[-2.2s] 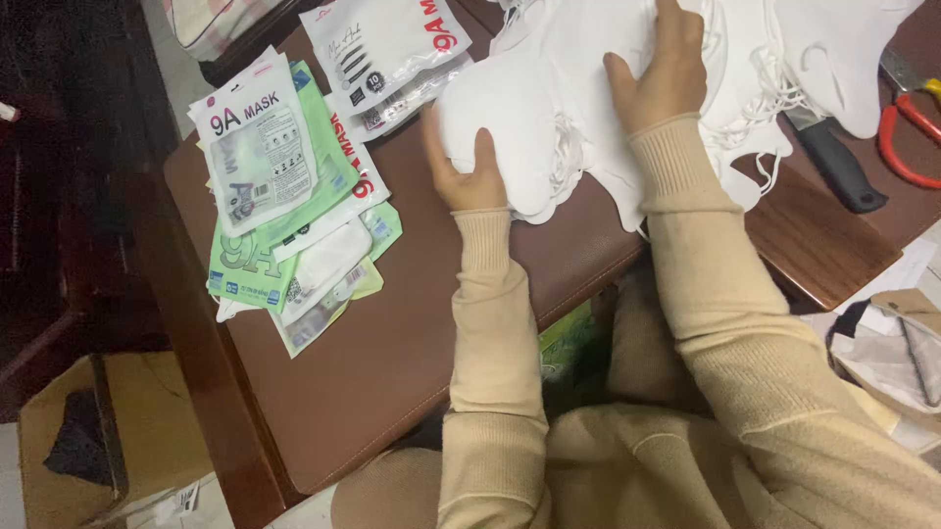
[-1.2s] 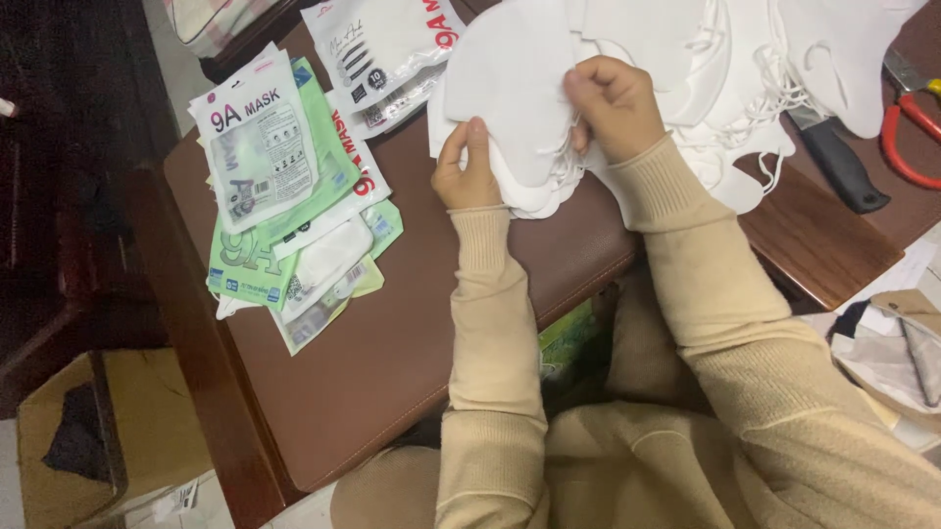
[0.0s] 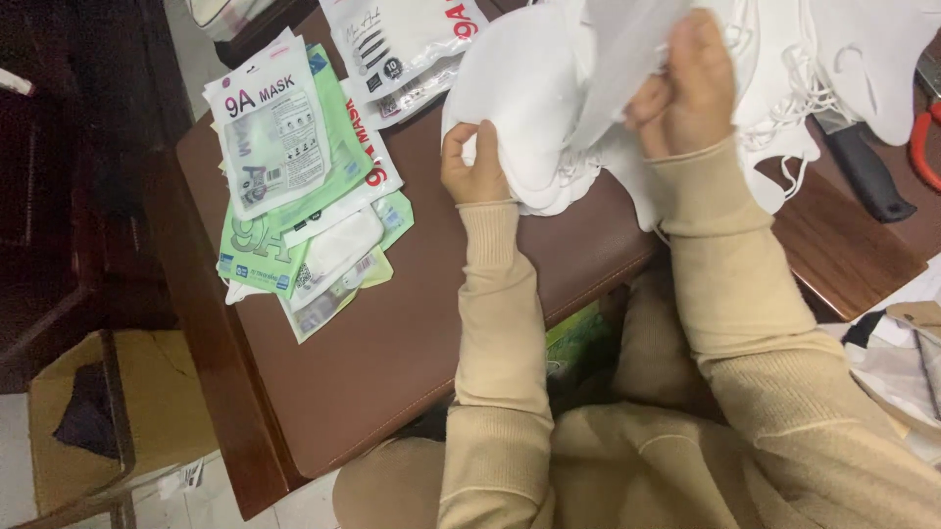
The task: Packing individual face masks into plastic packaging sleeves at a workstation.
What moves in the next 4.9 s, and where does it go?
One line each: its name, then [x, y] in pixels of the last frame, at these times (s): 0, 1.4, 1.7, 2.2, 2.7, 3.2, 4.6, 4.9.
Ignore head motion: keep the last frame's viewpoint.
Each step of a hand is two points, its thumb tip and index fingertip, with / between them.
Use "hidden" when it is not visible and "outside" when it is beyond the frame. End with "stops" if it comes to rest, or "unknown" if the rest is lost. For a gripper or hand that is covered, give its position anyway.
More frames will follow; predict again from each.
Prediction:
stack of white face masks: [522, 140] [524, 134] [529, 151] [513, 115] [502, 119] [506, 122] [520, 138] [531, 144]
white face mask: [625, 59] [587, 45] [525, 73] [506, 95] [496, 103] hidden hidden hidden
white face mask: hidden hidden hidden [655, 0] [660, 13] [498, 100] hidden hidden
left hand: [485, 125]/[482, 133] [476, 113]/[489, 109] [471, 118]/[494, 106] [494, 124]/[412, 109] [488, 129]/[481, 112] [473, 120]/[471, 111] [507, 118]/[507, 111] [535, 125]/[535, 117]
right hand: [678, 20]/[664, 39] [597, 73]/[603, 62] [554, 108]/[556, 105] [663, 29]/outside outside [605, 56]/[611, 70] [629, 78]/[588, 53] [622, 93]/[565, 39]

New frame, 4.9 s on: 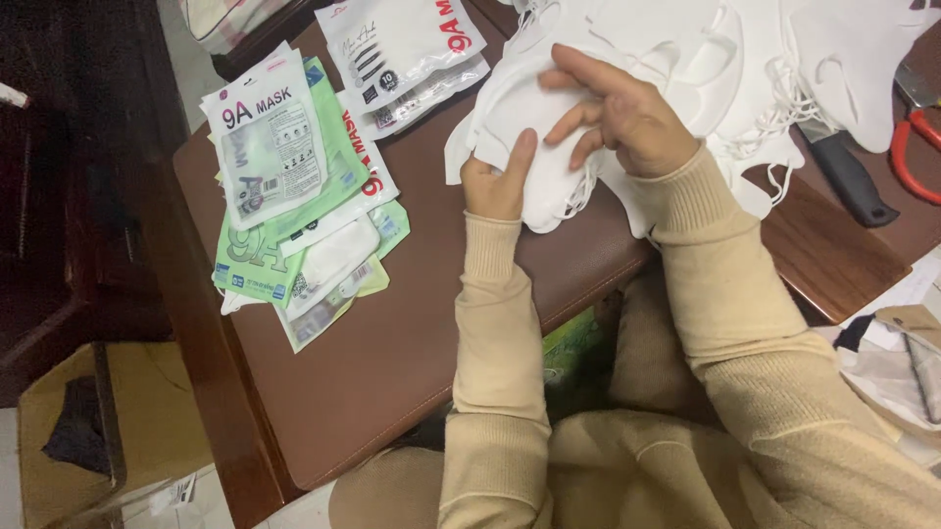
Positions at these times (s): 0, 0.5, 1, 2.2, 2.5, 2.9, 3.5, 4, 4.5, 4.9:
stack of white face masks: [526, 154] [512, 132] [512, 132] [515, 145] [522, 160] [524, 171] [519, 161] [498, 158] [510, 156] [521, 144]
white face mask: [532, 115] [501, 110] [497, 110] hidden hidden hidden hidden hidden hidden hidden
white face mask: hidden hidden [640, 71] [578, 63] [568, 68] [552, 83] [485, 85] [465, 85] [502, 88] hidden
white face mask: hidden hidden hidden hidden hidden hidden hidden [599, 84] [582, 75] [526, 81]
left hand: [530, 136]/[531, 128] [482, 135]/[476, 123] [480, 138]/[476, 127] [489, 128]/[485, 122] [516, 126]/[504, 115] [502, 123]/[503, 119] [452, 133]/[458, 125] [440, 134]/[451, 165] [488, 129]/[480, 140] [503, 128]/[487, 143]
right hand: [615, 104]/[558, 53] [676, 41]/outside outside/[732, 14] [598, 107]/[598, 49] [583, 128]/[570, 87] [575, 126]/[556, 100] [595, 81]/[595, 77] [627, 44]/[644, 44] [615, 58]/[624, 48] [557, 102]/[540, 92]

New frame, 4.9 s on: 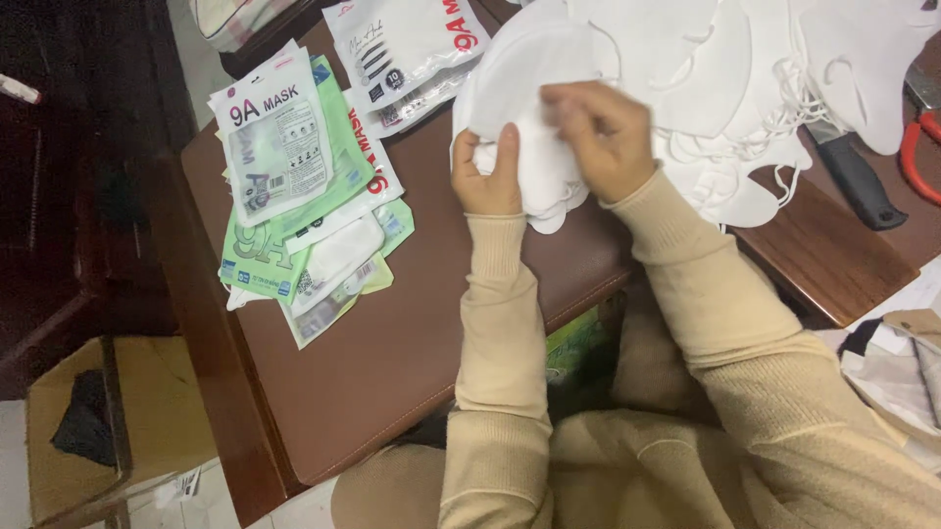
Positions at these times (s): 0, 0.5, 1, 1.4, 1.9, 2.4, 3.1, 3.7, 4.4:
stack of white face masks: [526, 144] [482, 223] [468, 308] [463, 269] [405, 257] [416, 247] [476, 174] stops
small pile of white face masks: hidden [524, 144] [524, 144] [524, 144] [520, 141] [577, 87] [549, 80] stops
left hand: [508, 128]/[493, 143] [449, 216]/[431, 191] [446, 306]/[407, 260] [451, 288]/[417, 251] [444, 261]/[417, 233] [447, 250]/[427, 232] [463, 190]/[486, 161] stops
right hand: [563, 103]/[547, 93] [490, 192]/[484, 190] [474, 275]/[453, 214] [479, 274]/[481, 247] [525, 185]/[575, 71] [596, 72]/outside [539, 200]/[537, 162] [539, 181]/[531, 176] [542, 197]/[537, 170]

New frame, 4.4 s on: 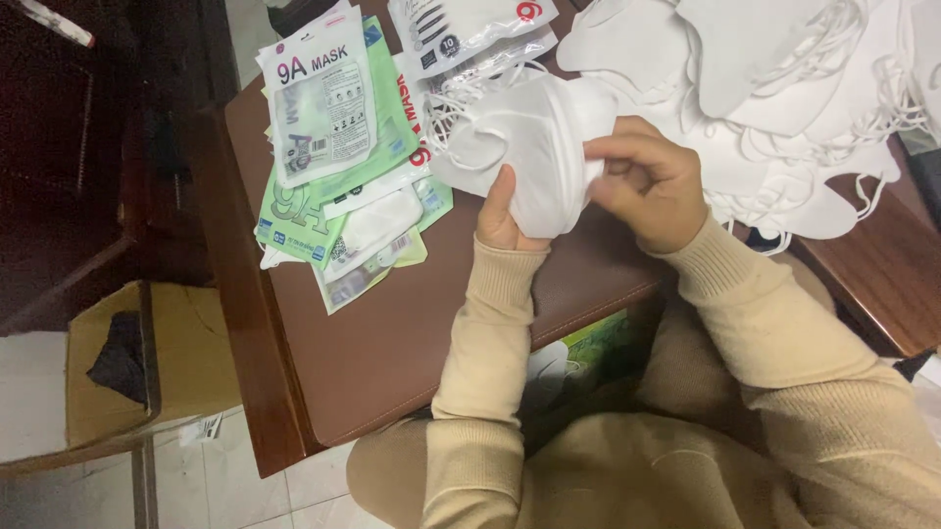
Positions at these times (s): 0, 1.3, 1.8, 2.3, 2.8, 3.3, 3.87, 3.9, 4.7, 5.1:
right hand: [595, 179]/[593, 149] [580, 202]/[575, 154] [581, 204]/[580, 155] [590, 190]/[597, 122] [592, 193]/[584, 150] [603, 171]/[604, 151] [588, 193]/[587, 160] [588, 192]/[588, 160] [586, 197]/[584, 166] [594, 183]/[599, 128]

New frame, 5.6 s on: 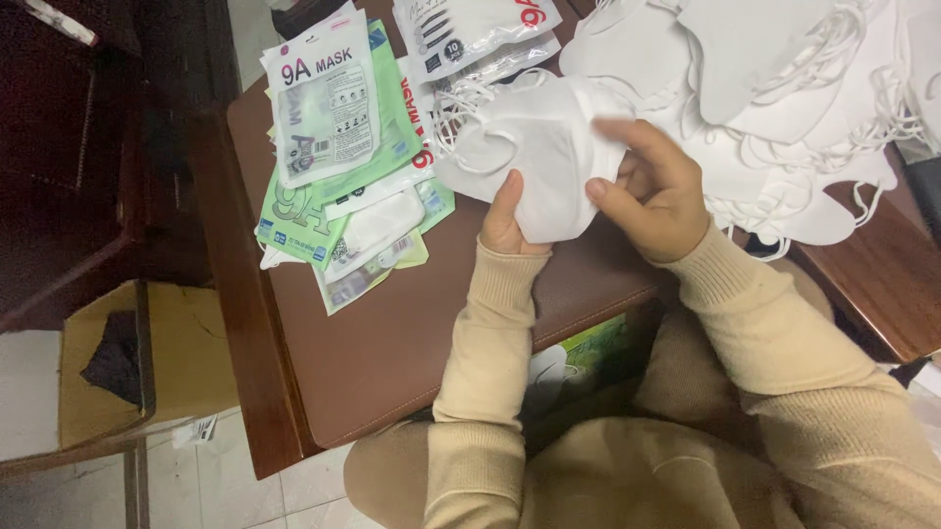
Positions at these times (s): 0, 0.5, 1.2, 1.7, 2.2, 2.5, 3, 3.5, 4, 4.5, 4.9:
stack of white face masks: [537, 151] [553, 176] [544, 147] [550, 150] [553, 147] [550, 148] [551, 149] [549, 146] [573, 116] [701, 110] [716, 114]
white 9A mask pouch with purple lettering: [322, 98] [322, 98] [322, 98] [322, 98] [322, 98] [322, 98] [325, 102] [283, 104] [350, 200] [558, 225] [556, 225]
left hand: [517, 167]/[537, 132] [538, 180]/[498, 141] [567, 184]/[532, 159] [310, 183]/[280, 184] [295, 181]/[273, 188] [298, 179]/[278, 191] [294, 171]/[280, 188] [236, 168]/[216, 157] [219, 176]/[204, 162] [508, 183]/[500, 161] [625, 264]/[601, 223]
right hand: [604, 182]/[612, 124] [593, 186]/[595, 100] [532, 190]/[547, 132] [554, 154]/[564, 136] [557, 150]/[568, 132] [557, 153]/[566, 133] [559, 149]/[567, 131] [555, 153]/[565, 134] [583, 140]/[599, 104] [702, 111]/[741, 103] [726, 105]/[759, 99]

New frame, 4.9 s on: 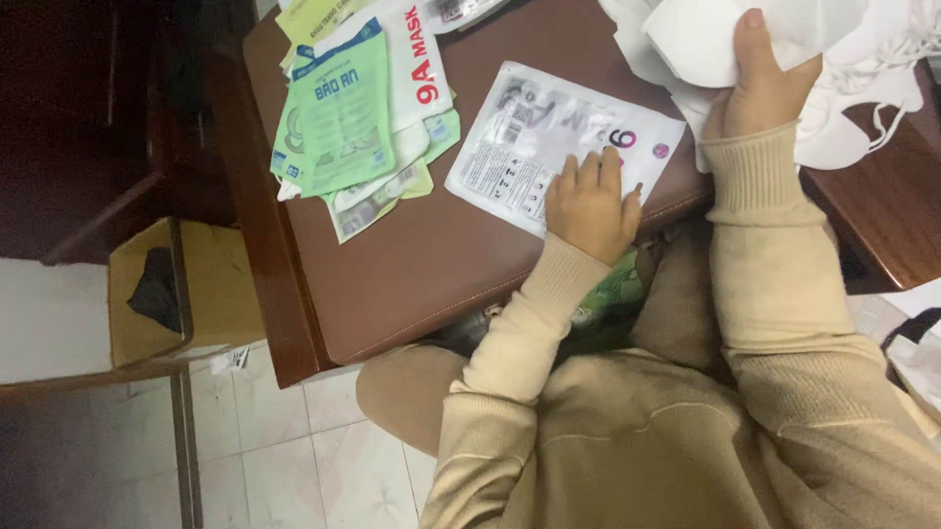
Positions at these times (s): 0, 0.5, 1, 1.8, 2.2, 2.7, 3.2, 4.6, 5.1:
stack of white face masks: [743, 29] [666, 146] [658, 184] [611, 120] [593, 101] [583, 98] [569, 216] hidden hidden
white 9A mask pouch with purple lettering: [563, 154] [525, 141] [536, 126] [566, 96] [568, 87] [571, 99] [585, 196] outside outside
left hand: [633, 197]/[611, 153] [585, 175]/[587, 134] [585, 153]/[590, 127] [624, 152]/[641, 123] [630, 153]/[643, 126] [635, 178]/[630, 154] [579, 162]/[571, 132] [402, 110]/[397, 97] [450, 125]/[446, 108]
right hand: [753, 17]/[793, 11] [683, 166]/[685, 139] [668, 192]/[665, 169] [631, 159]/[630, 141] [617, 157]/[632, 154] [589, 179]/[596, 164] [592, 190]/[584, 164] outside outside

